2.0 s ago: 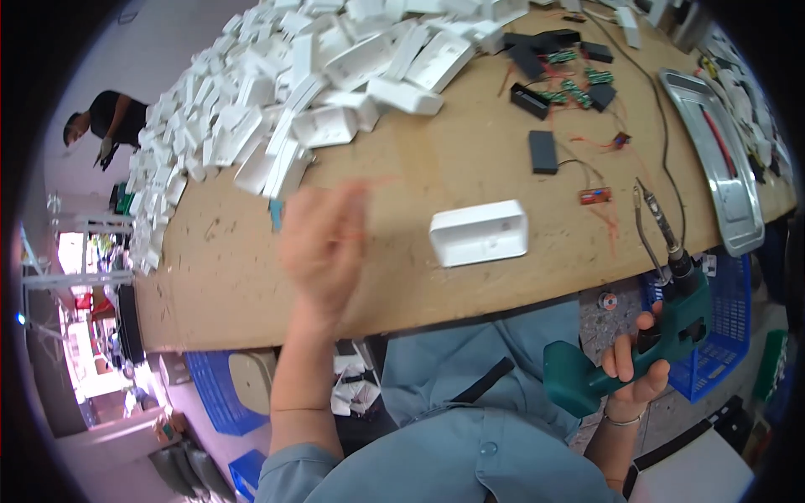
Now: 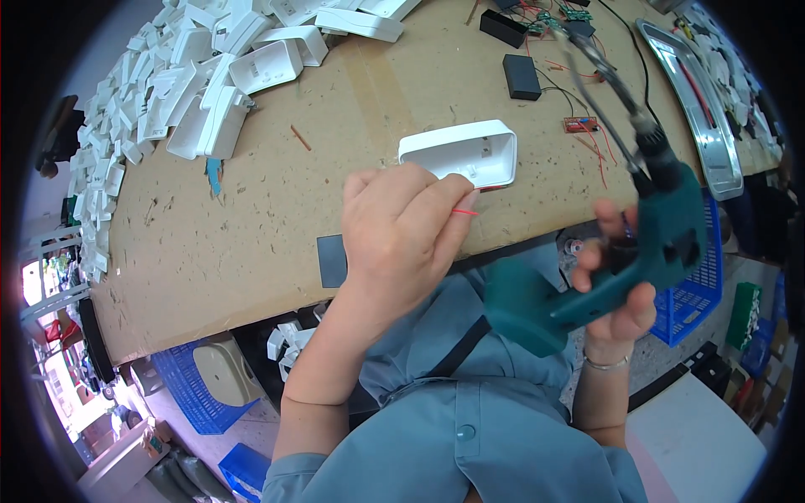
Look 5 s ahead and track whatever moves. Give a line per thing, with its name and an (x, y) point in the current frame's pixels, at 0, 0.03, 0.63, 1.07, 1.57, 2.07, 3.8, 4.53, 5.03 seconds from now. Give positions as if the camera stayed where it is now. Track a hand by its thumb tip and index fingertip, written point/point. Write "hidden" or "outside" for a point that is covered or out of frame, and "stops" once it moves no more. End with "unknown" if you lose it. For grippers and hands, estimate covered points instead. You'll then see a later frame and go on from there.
green soldering gun: (648, 251) (654, 261) (596, 329) (589, 307) (588, 295) (590, 291) (591, 296) (620, 317) (628, 310)
white plastic housing: (459, 155) (459, 155) (470, 151) (471, 150) (474, 150) (474, 150) (474, 150) (465, 153) (456, 147)
left hand: (459, 205)/(458, 195) (457, 203)/(456, 194) (463, 171)/(455, 168) (461, 168)/(455, 167) (461, 166)/(459, 158) (461, 165)/(461, 157) (461, 166)/(460, 157) (458, 186)/(462, 157) (450, 189)/(473, 161)
right hand: (648, 287)/(617, 193) (651, 299)/(629, 205) (552, 385)/(578, 312) (543, 361)/(569, 296) (542, 346)/(562, 288) (541, 339)/(561, 293) (541, 354)/(572, 286) (575, 367)/(609, 288) (586, 357)/(614, 283)

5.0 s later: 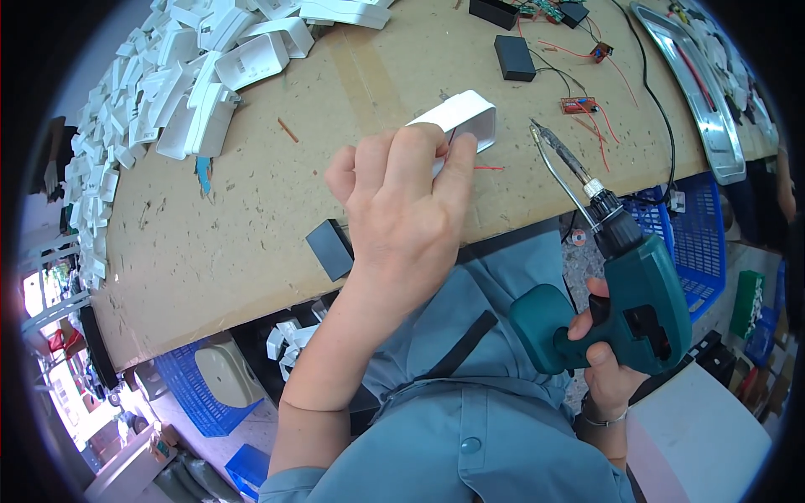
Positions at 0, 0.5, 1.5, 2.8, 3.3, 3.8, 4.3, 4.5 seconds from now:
green soldering gun: (635, 299) (634, 287) (611, 261) (597, 234) (599, 235) (597, 237) (630, 267) (642, 269)
white plastic housing: (447, 130) (439, 124) (435, 118) stops
left hand: (443, 175)/(466, 145) (427, 162)/(439, 130) (429, 129)/(432, 123) (429, 128)/(430, 125) (432, 129)/(432, 122) stops
right hand: (593, 350)/(620, 271) (600, 338)/(619, 264) (573, 323)/(588, 242) (559, 288)/(575, 243) (559, 292)/(573, 262) (558, 295)/(572, 264) (588, 326)/(608, 241) (609, 328)/(626, 240)

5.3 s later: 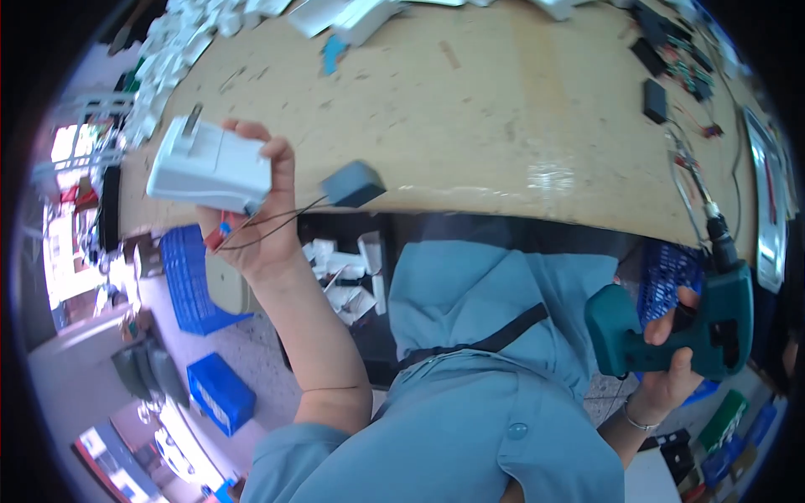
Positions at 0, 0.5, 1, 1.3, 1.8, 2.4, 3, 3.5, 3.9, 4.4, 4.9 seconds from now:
green soldering gun: (707, 324) (697, 305) (710, 314) (719, 317) (721, 314) (725, 337) (725, 338) (727, 309) (698, 229) (692, 197) (690, 192)
white plastic housing: (210, 167) (286, 258) hidden hidden hidden hidden hidden hidden hidden hidden hidden
white plastic housing: (367, 18) (367, 18) (367, 18) (367, 18) (544, 100) (610, 140) stops
black capacitor wired to a small circuit board: (352, 185) (320, 297) hidden hidden hidden hidden hidden hidden hidden hidden hidden
black capacitor wired to a small circuit board: (654, 101) (654, 101) (654, 101) (654, 101) (654, 101) (654, 101) (599, 30) outside (429, 93) (461, 121) (462, 125)
left hand: (204, 189)/(208, 129) (287, 260)/(289, 250) (289, 234)/(304, 231) (329, 5)/(324, 6) (518, 132)/(523, 124) (639, 133)/(668, 133) (699, 147)/(692, 144) unknown
right hand: (686, 358)/(707, 289) (678, 347)/(692, 270) (692, 349)/(710, 281) (699, 351)/(716, 285) (705, 345)/(713, 290) (710, 362)/(720, 314) (714, 360)/(719, 318) (716, 345)/(715, 281) (702, 266)/(682, 192) (706, 225)/(674, 165) (706, 219)/(672, 161)

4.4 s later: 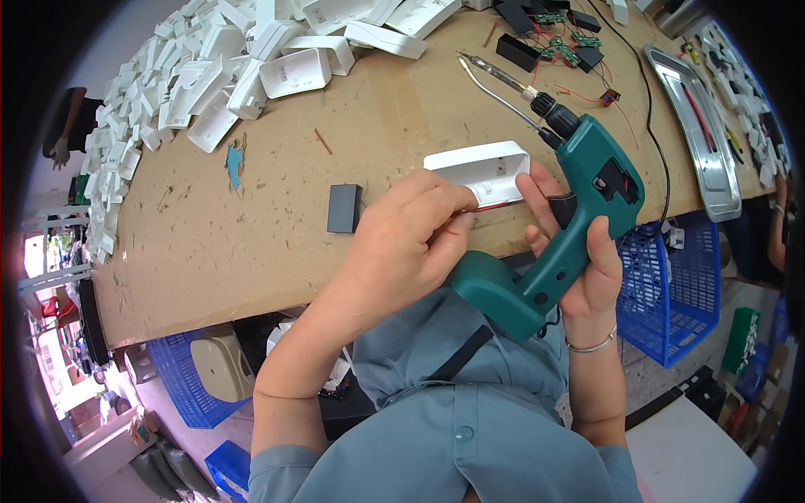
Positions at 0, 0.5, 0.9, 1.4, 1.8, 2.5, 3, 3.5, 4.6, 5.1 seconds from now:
green soldering gun: (589, 189) (585, 185) (586, 185) (630, 217) (645, 323) (622, 303) (588, 339) (581, 321) (581, 307) (583, 308)
left hand: (459, 218)/(469, 207) (473, 224)/(478, 215) (480, 226)/(484, 220) (479, 231)/(480, 221) (475, 201)/(474, 191) (467, 189)/(468, 182) (470, 190)/(468, 182) (471, 186)/(471, 178) stops
right hand: (607, 216)/(565, 161) (606, 209)/(561, 158) (607, 208)/(562, 157) (640, 254)/(606, 186) (618, 372)/(622, 300) (600, 354)/(598, 284) (545, 377)/(564, 328) (534, 364)/(557, 309) (531, 350)/(563, 304) (536, 348)/(563, 308)

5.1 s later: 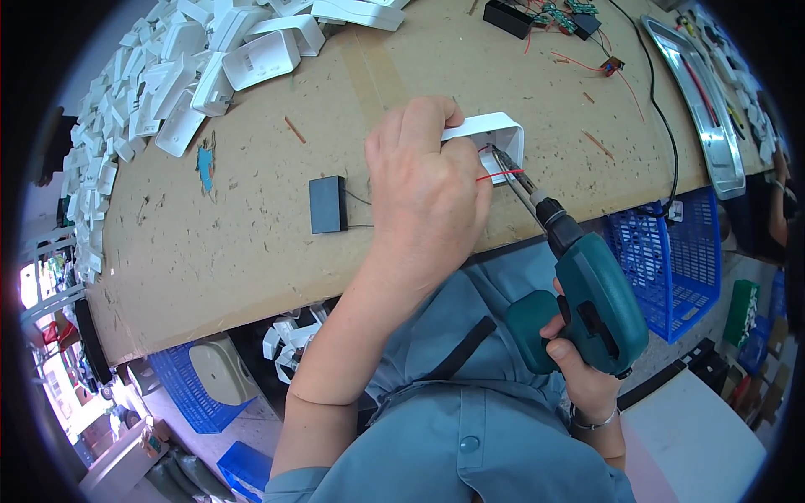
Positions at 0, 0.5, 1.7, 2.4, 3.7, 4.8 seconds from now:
green soldering gun: (594, 297) (595, 299) (639, 330) (639, 324) (612, 327) (598, 288)
left hand: (464, 164)/(463, 155) (466, 164)/(464, 154) (464, 217)/(478, 197) (485, 206)/(492, 195) (466, 156)/(464, 156) (463, 154)/(462, 158)
right hand: (544, 342)/(572, 297) (547, 352)/(573, 288) (594, 374)/(630, 297) (606, 369)/(631, 294) (566, 375)/(589, 306) (550, 332)/(575, 277)

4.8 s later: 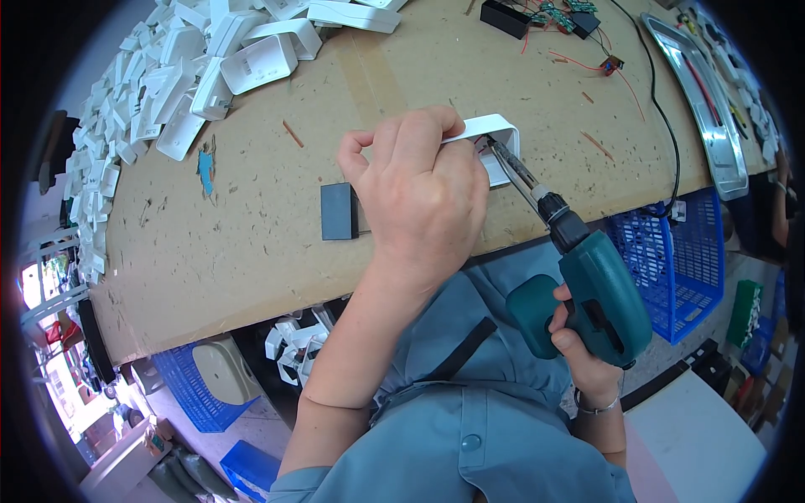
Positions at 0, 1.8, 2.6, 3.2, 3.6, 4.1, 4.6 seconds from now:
green soldering gun: (597, 292) (596, 297) (626, 324) (648, 326) (638, 306) (631, 296) (661, 288)
white plastic housing: (465, 150) (465, 149) (462, 149) (398, 117) (199, 374) (323, 375) hidden
left hand: (461, 157)/(459, 162) (460, 156)/(458, 165) (463, 159)/(461, 159) (385, 156)/(362, 110) (206, 381)/(209, 343) (332, 387)/(329, 381) (246, 71)/(252, 54)
right hand: (549, 336)/(574, 280) (544, 339)/(575, 285) (575, 369)/(611, 292) (618, 357)/(649, 281) (614, 343)/(634, 260) (608, 341)/(631, 251) (635, 326)/(656, 251)

